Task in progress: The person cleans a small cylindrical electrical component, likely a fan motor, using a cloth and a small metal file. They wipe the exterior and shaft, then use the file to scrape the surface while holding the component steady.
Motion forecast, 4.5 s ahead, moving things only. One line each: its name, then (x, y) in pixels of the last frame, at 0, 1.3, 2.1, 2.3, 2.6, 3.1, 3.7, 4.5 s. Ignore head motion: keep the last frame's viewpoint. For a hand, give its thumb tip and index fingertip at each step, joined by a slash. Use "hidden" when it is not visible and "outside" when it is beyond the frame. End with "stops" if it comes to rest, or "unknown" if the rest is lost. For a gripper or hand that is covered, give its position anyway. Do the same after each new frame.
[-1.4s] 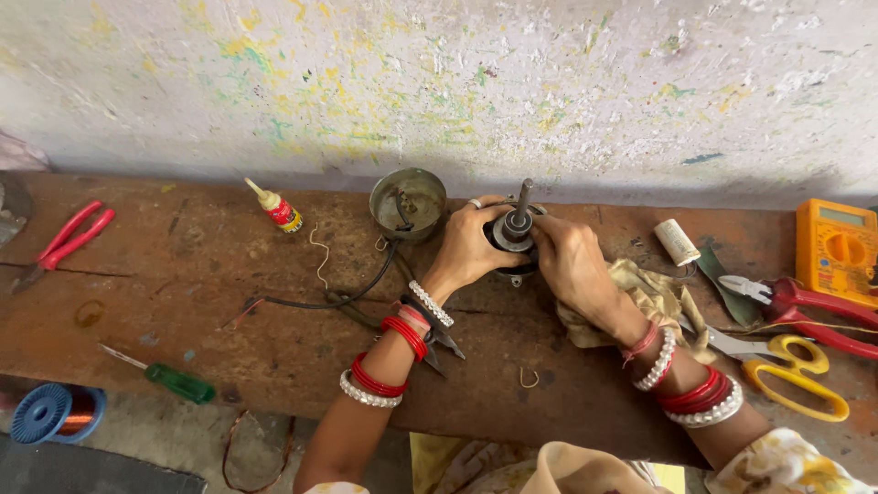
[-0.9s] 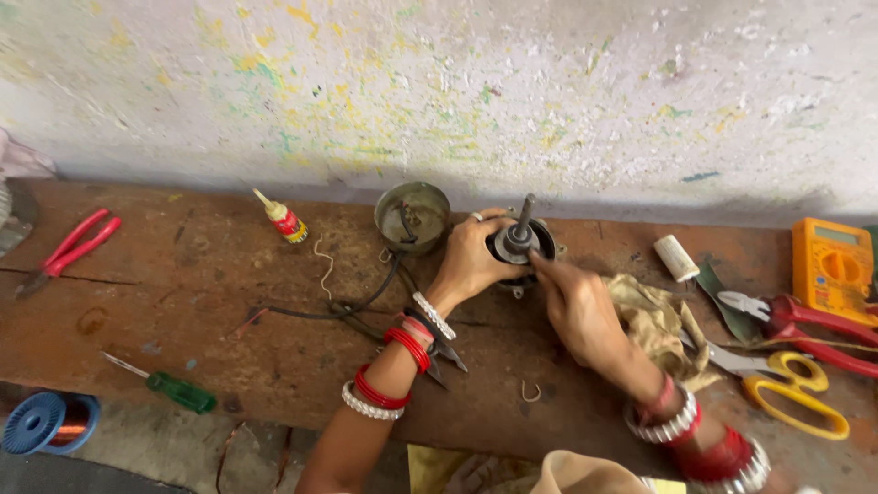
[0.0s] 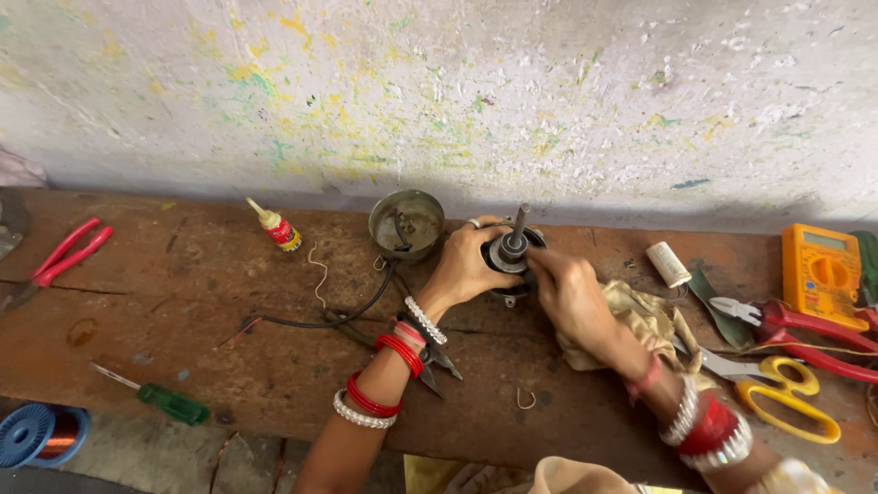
fan motor rotor with shaft in black housing: (510, 255) (507, 257) (519, 273) stops
small metal file: (532, 252) (526, 234) (542, 260) (543, 264) (541, 279) (544, 265) (542, 271) (540, 251)
left hand: (519, 279)/(512, 238) (523, 278)/(511, 239) (524, 300)/(522, 252) stops
right hand: (539, 268)/(530, 253) (534, 257)/(527, 241) (542, 275)/(533, 259) (547, 273)/(538, 257) (547, 286)/(540, 268) (546, 277)/(537, 260) (546, 285)/(537, 268) (540, 266)/(533, 251)

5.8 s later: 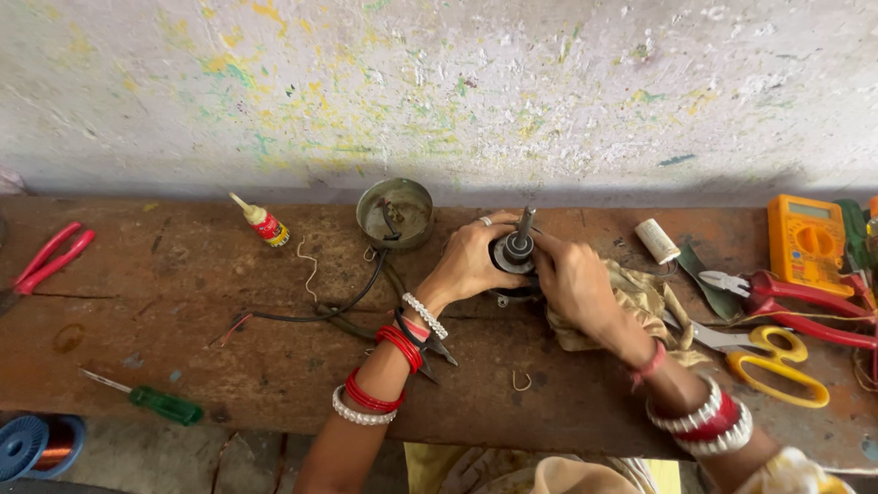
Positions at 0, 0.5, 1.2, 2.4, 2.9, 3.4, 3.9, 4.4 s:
small metal file: (538, 235) (542, 216) (537, 257) (538, 241) (537, 245) (538, 239) stops
left hand: (523, 282)/(522, 237) (528, 281)/(526, 222) (526, 282)/(514, 226) (529, 273)/(508, 220) (526, 268)/(507, 228) (523, 271)/(506, 229) (522, 272)/(512, 230) (522, 271)/(515, 230)
right hand: (537, 246)/(529, 233) (544, 224)/(533, 210) (541, 271)/(533, 253) (546, 255)/(538, 236) (539, 258)/(533, 243) (535, 249)/(530, 237) (540, 250)/(534, 237) (536, 244)/(529, 231)

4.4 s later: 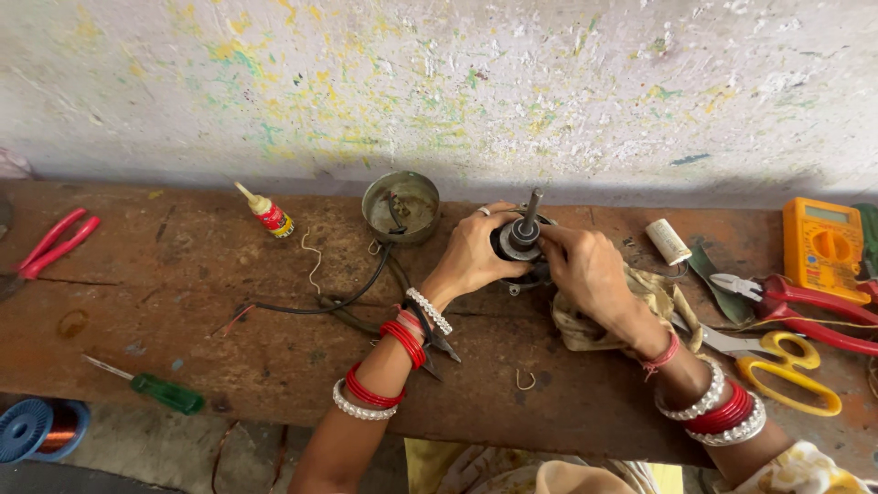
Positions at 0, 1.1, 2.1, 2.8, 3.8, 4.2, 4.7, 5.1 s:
small metal file: (545, 228) (547, 248) (546, 245) (542, 209) (547, 245) (547, 241) (547, 250) (549, 240)
right hand: (542, 239)/(535, 225) (553, 263)/(546, 245) (556, 261)/(546, 240) (547, 218)/(538, 205) (555, 260)/(544, 240) (553, 257)/(543, 238) (554, 268)/(546, 249) (548, 253)/(541, 237)

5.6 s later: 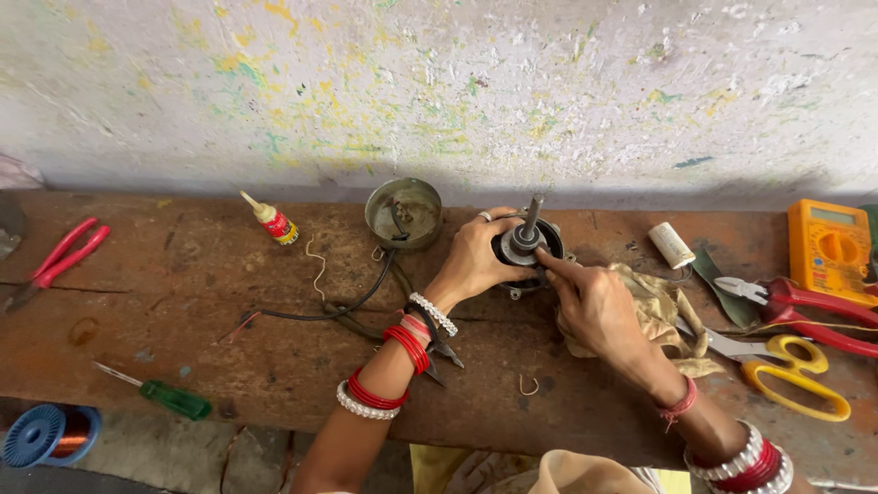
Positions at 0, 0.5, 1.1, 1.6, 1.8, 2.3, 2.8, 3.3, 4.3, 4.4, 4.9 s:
small metal file: (545, 257) (547, 255) (546, 233) (546, 231) (545, 252) (577, 215) (538, 228) (540, 227) (540, 225) (543, 241) (544, 245)
right hand: (552, 275)/(544, 254) (555, 272)/(546, 252) (546, 245)/(538, 229) (543, 246)/(536, 231) (550, 267)/(542, 248) (582, 220)/(574, 202) (551, 250)/(542, 225) (545, 247)/(536, 230) (540, 237)/(532, 221) (545, 259)/(536, 237) (549, 263)/(540, 239)

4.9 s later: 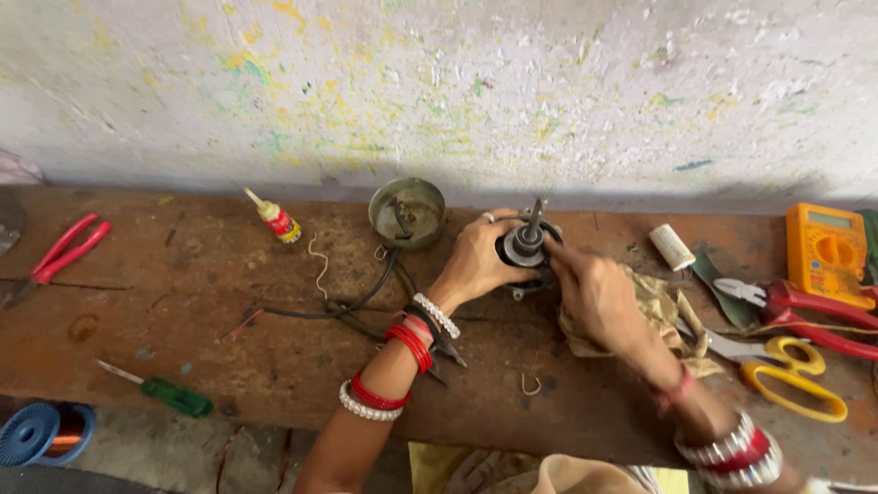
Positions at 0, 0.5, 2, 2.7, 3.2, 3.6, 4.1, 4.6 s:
small metal file: (549, 243) (550, 251) (555, 206) (548, 256) stops
left hand: (534, 273)/(526, 231) (534, 274)/(526, 232) (530, 271)/(525, 213) (541, 270)/(530, 230) stops
right hand: (553, 261)/(544, 238) (557, 268)/(547, 245) (565, 218)/(557, 202) (556, 271)/(548, 250) (555, 273)/(547, 254) (554, 265)/(547, 243) (553, 266)/(546, 247) (554, 269)/(546, 251)

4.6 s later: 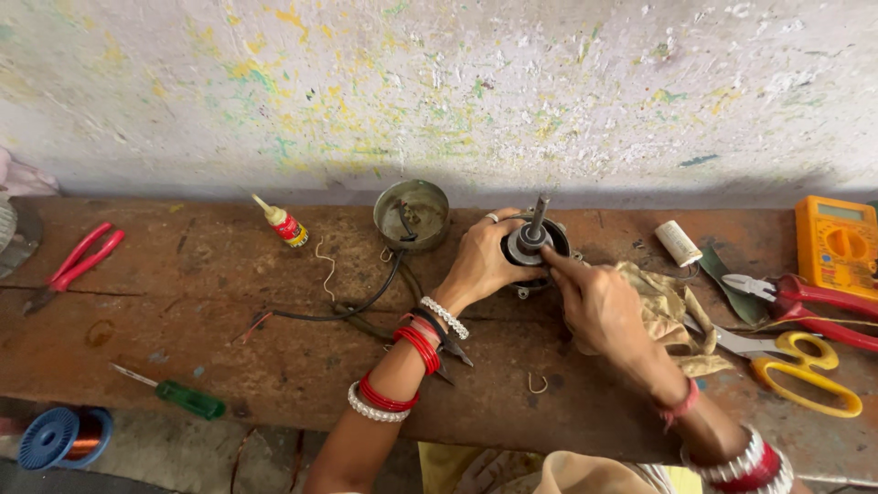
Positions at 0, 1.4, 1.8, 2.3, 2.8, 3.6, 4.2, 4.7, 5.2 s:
small metal file: (550, 254) (548, 224) (550, 226) (552, 235) (569, 210) (550, 225) (554, 234) (552, 231) (551, 225)
right hand: (556, 269)/(548, 251) (548, 233)/(540, 217) (550, 240)/(544, 226) (557, 253)/(548, 232) (578, 227)/(568, 205) (550, 239)/(545, 225) (553, 250)/(545, 231) (551, 244)/(545, 228) (552, 241)/(544, 223)

